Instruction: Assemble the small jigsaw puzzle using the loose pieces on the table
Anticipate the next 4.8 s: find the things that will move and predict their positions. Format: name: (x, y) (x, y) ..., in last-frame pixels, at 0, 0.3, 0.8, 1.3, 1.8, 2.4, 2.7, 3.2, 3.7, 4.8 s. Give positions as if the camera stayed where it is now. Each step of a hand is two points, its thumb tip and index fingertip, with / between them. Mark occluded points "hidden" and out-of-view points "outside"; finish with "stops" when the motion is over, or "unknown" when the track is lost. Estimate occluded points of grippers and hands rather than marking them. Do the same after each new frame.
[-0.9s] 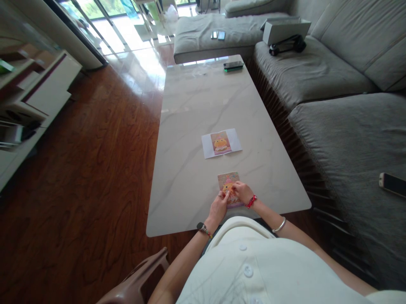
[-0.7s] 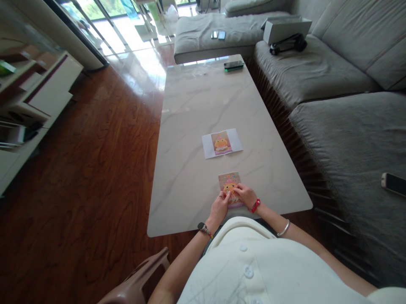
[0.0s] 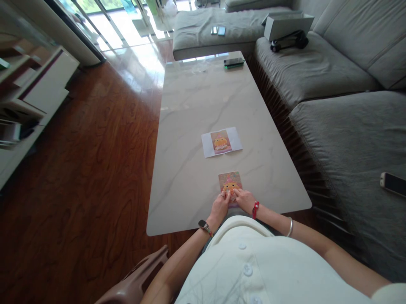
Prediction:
left hand: (226, 201)/(230, 193) (225, 201)/(230, 192) (228, 201)/(233, 193) (227, 201)/(231, 193) (221, 194)/(218, 189) (228, 194)/(225, 190) (222, 196)/(223, 191) (223, 202)/(225, 195) (223, 204)/(226, 195) (222, 204)/(218, 187)
right hand: (235, 199)/(232, 196) (239, 197)/(233, 192) (233, 197)/(234, 196) (238, 199)/(232, 194) (238, 197)/(233, 193) (229, 193)/(227, 193) (231, 191)/(228, 190) (230, 189)/(226, 191) (228, 193)/(227, 194) (245, 201)/(243, 183)

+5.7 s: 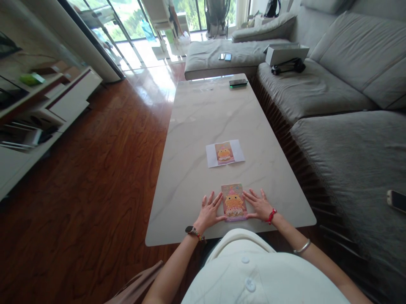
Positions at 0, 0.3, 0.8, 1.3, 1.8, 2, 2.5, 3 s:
right hand: (247, 216)/(243, 196) (248, 217)/(243, 196) (247, 212)/(244, 193) (248, 207)/(244, 189) (247, 207)/(244, 188) unknown

